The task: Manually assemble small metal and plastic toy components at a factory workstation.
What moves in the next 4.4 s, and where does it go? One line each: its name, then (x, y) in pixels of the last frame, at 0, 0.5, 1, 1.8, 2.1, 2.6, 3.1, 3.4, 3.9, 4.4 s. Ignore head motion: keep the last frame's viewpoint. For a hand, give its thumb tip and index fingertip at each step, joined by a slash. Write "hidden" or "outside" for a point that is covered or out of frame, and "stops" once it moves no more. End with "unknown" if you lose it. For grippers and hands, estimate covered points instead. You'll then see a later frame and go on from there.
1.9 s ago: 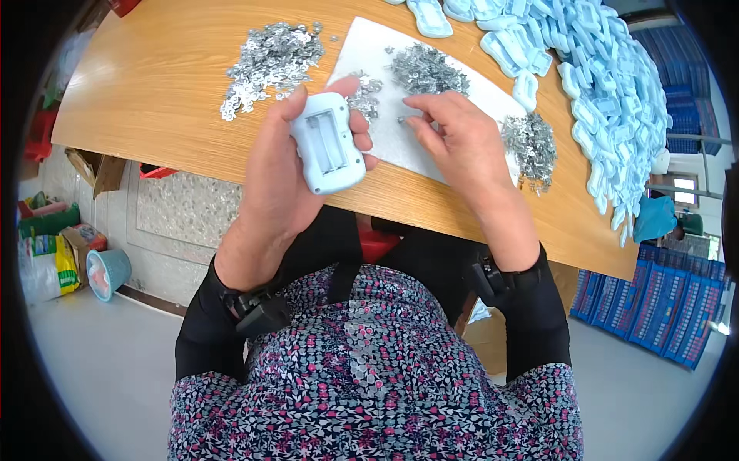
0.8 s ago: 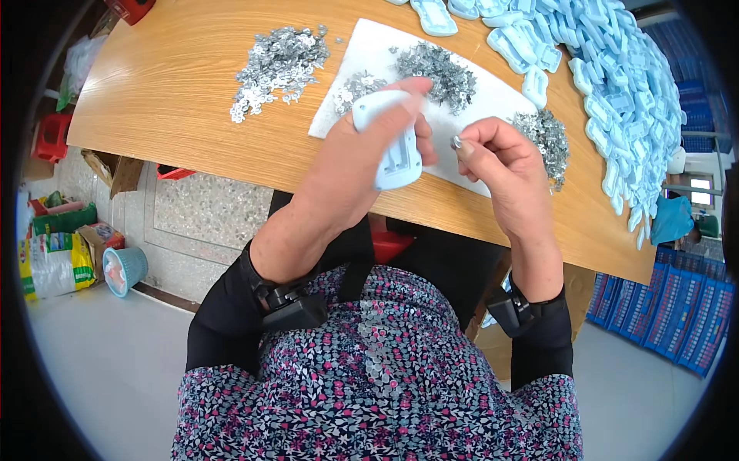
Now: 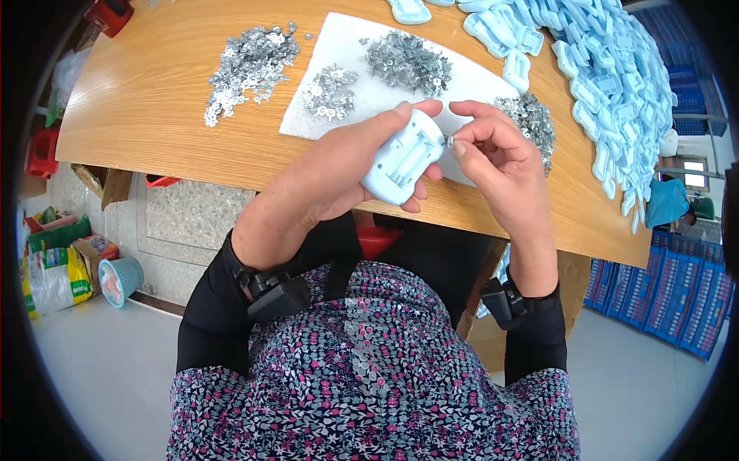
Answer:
light blue plastic toy shell: (404, 158) (407, 161) (410, 161) (410, 163) (411, 164) (412, 164) (410, 171) stops
small metal battery contact: (449, 141) (423, 131) (427, 133) (434, 135) (434, 134) (433, 138) (432, 141) (430, 141) (427, 142) (423, 142)
left hand: (401, 110)/(436, 116) (402, 115)/(431, 122) (402, 117)/(428, 127) (407, 121)/(431, 131) (407, 120)/(430, 133) (411, 121)/(431, 132) (411, 125)/(432, 135) (418, 127)/(434, 137) (415, 129)/(431, 134) (415, 128)/(434, 141)
right hand: (459, 149)/(458, 147) (435, 151)/(437, 142) (446, 156)/(442, 134) (446, 143)/(450, 141) (445, 141)/(449, 140) (444, 139)/(447, 135) (441, 148)/(446, 137) (441, 150)/(446, 151) (443, 150)/(449, 152) (434, 144)/(444, 140)

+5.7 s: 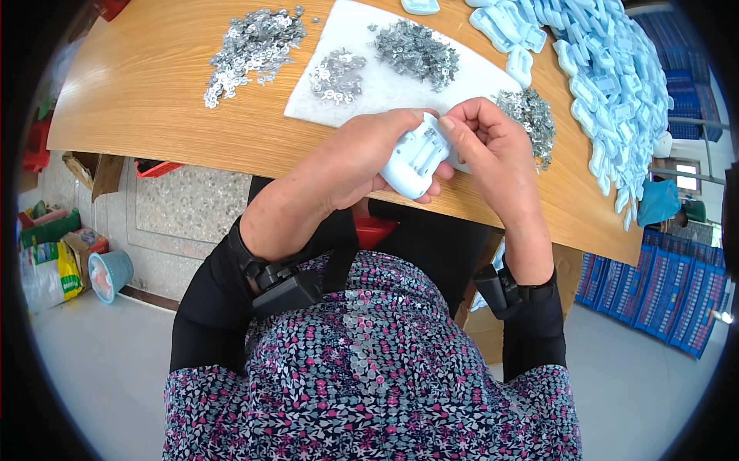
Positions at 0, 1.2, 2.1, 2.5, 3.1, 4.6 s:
light blue plastic toy shell: (416, 157) (422, 167) (383, 156) (310, 147) (286, 129) (382, 160)
small metal battery contact: hidden hidden hidden hidden (382, 84) (394, 127)
left hand: (419, 114)/(442, 135) (415, 144)/(433, 119) (391, 112)/(431, 138) (307, 101)/(338, 93) (259, 90)/(316, 79) (368, 105)/(403, 111)
right hand: (444, 126)/(445, 124) (456, 138)/(443, 132) (425, 137)/(418, 131) (440, 114)/(441, 104) (390, 89)/(390, 87) (407, 124)/(401, 129)

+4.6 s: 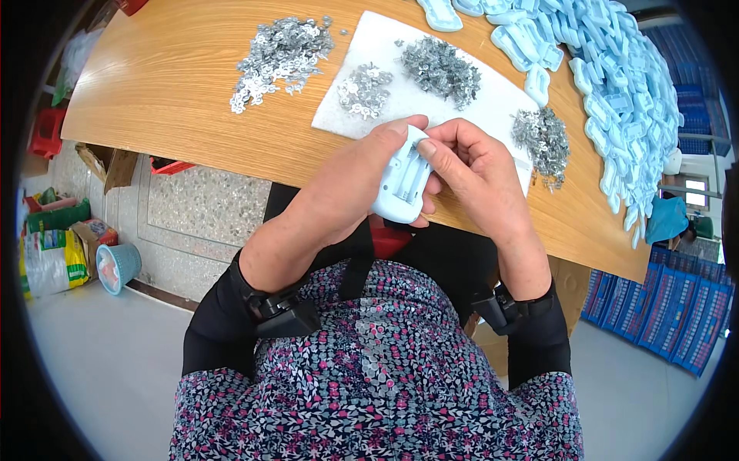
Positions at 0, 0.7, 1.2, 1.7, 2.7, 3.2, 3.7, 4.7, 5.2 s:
light blue plastic toy shell: (440, 13) (440, 13) (440, 13) (440, 13) (445, 13) outside (502, 104) (416, 176) (423, 158)
left hand: (395, 122)/(426, 129) (414, 162)/(426, 130) (396, 139)/(429, 158) (404, 142)/(449, 173) (439, 24)/(445, 19) outside (498, 70)/(507, 80) (445, 137)/(463, 153) (456, 142)/(460, 126)
right hand: (430, 142)/(423, 146) (436, 153)/(429, 157) (427, 164)/(426, 140) (443, 167)/(434, 146) (548, 271)/(546, 267) (557, 249)/(557, 241) (536, 159)/(526, 134) (511, 151)/(506, 142) (506, 149)/(501, 143)

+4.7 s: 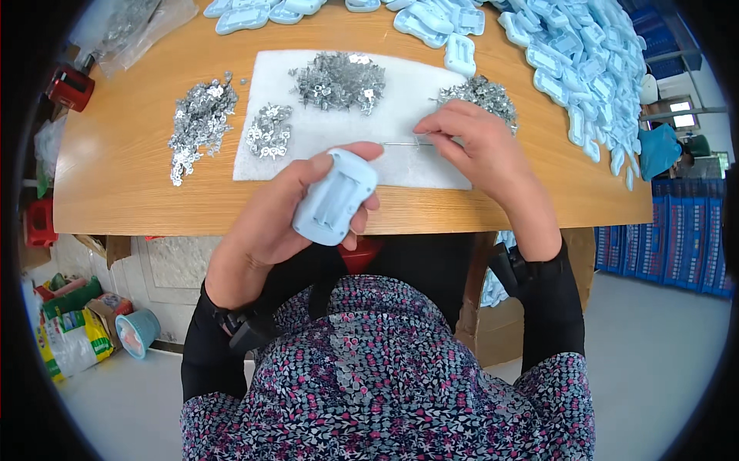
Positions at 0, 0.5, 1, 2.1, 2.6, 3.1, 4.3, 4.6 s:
light blue plastic toy shell: (335, 197) (341, 171) (371, 139) (364, 179) (371, 195) (372, 206) (350, 199) (374, 170)
small metal battery contact: hidden hidden (415, 147) (390, 146) (381, 165) hidden hidden hidden
left hand: (332, 157)/(378, 158) (355, 154)/(369, 131) (401, 159)/(394, 118) (349, 130)/(395, 136) (360, 143)/(400, 164) (363, 153)/(398, 154) (356, 158)/(396, 173) (356, 152)/(372, 121)
right hand: (437, 137)/(430, 129) (435, 136)/(428, 131) (431, 145)/(427, 149) (407, 147)/(410, 142) (394, 167)/(401, 161) (394, 175)/(386, 162) (388, 171)/(384, 162) (401, 191)/(407, 157)

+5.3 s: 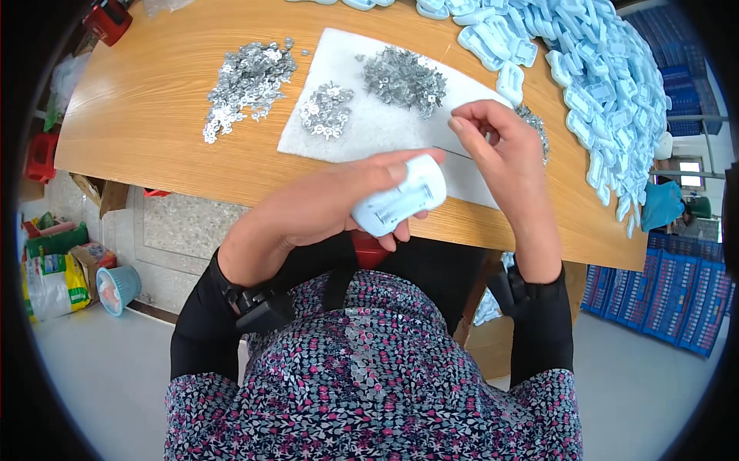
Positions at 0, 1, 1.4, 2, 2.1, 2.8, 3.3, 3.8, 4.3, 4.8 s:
light blue plastic toy shell: (400, 196) (377, 139) (380, 164) (389, 175) (388, 175) (393, 188) (374, 194) (311, 212) (292, 180) (301, 161)
left hand: (406, 165)/(433, 163) (404, 149)/(400, 109) (357, 117)/(408, 124) (375, 137)/(407, 143) (375, 136)/(406, 138) (383, 158)/(407, 124) (380, 160)/(419, 176) (301, 177)/(334, 151) (289, 160)/(311, 128) (317, 154)/(325, 120)
right hand: (455, 131)/(456, 123) (428, 152)/(427, 154) (416, 142)/(415, 139) (418, 146)/(421, 133) (415, 146)/(420, 136) (423, 158)/(419, 155) (408, 179)/(404, 164) (353, 142)/(354, 132) (376, 137)/(376, 131) (371, 148)/(369, 144)

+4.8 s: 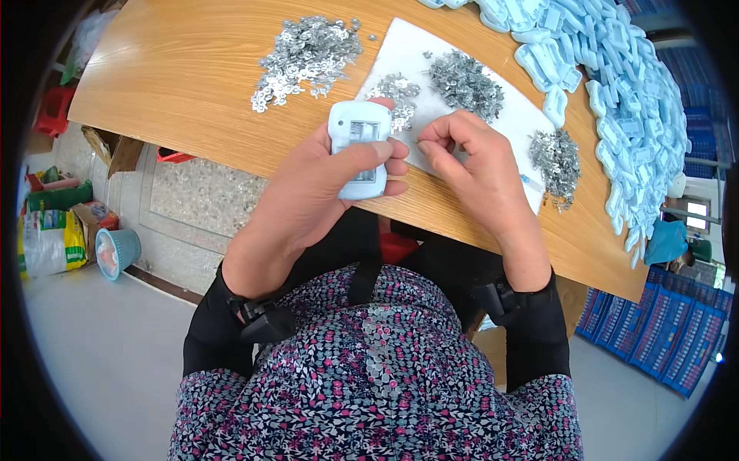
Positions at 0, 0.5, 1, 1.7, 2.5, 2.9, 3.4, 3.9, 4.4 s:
light blue plastic toy shell: (360, 149) (396, 164) (412, 175) (425, 202) (415, 193) (418, 199) (422, 177) (441, 232) (445, 227)
small metal battery contact: (418, 142) (437, 146) (424, 149) hidden hidden hidden hidden hidden hidden
left hand: (385, 144)/(387, 110) (395, 127)/(423, 125) (399, 128)/(437, 139) (425, 180)/(439, 148) (426, 153)/(460, 181) (434, 162)/(470, 190) (437, 126)/(487, 144) (446, 177)/(480, 241) (466, 195)/(513, 215)
right hand: (430, 147)/(428, 143) (446, 152)/(442, 149) (443, 165)/(438, 151) (451, 170)/(447, 169) (456, 177)/(448, 167) (459, 176)/(450, 174) (497, 205)/(491, 199) (483, 224)/(489, 205) (519, 246)/(517, 232)

